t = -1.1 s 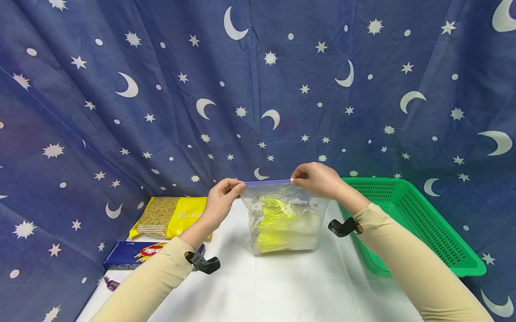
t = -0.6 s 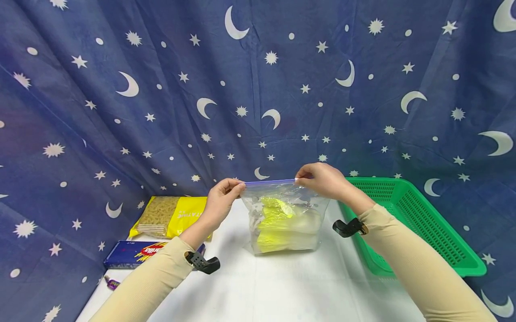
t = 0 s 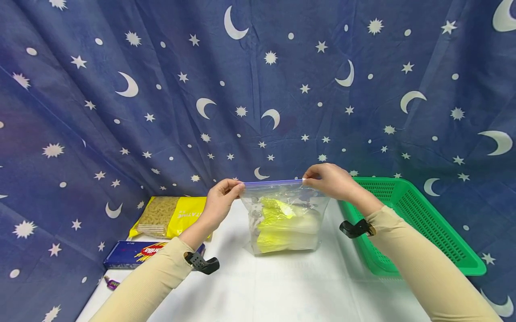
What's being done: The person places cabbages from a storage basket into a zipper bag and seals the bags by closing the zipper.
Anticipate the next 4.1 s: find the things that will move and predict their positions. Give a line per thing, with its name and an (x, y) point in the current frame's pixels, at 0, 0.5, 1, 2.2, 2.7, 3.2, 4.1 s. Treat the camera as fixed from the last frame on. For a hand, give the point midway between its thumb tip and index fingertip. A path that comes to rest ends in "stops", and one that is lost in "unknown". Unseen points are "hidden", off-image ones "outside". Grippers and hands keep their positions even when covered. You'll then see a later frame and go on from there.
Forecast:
clear zipper bag with cabbages: (285, 217) (285, 217) (285, 217) (286, 217) (284, 217) (283, 208) (269, 204)
left hand: (243, 185) (243, 186) (243, 186) (242, 187) (240, 187) (238, 171) (230, 214)
right hand: (303, 183) (310, 183) (317, 183) (329, 182) (326, 187) (321, 173) (309, 209)

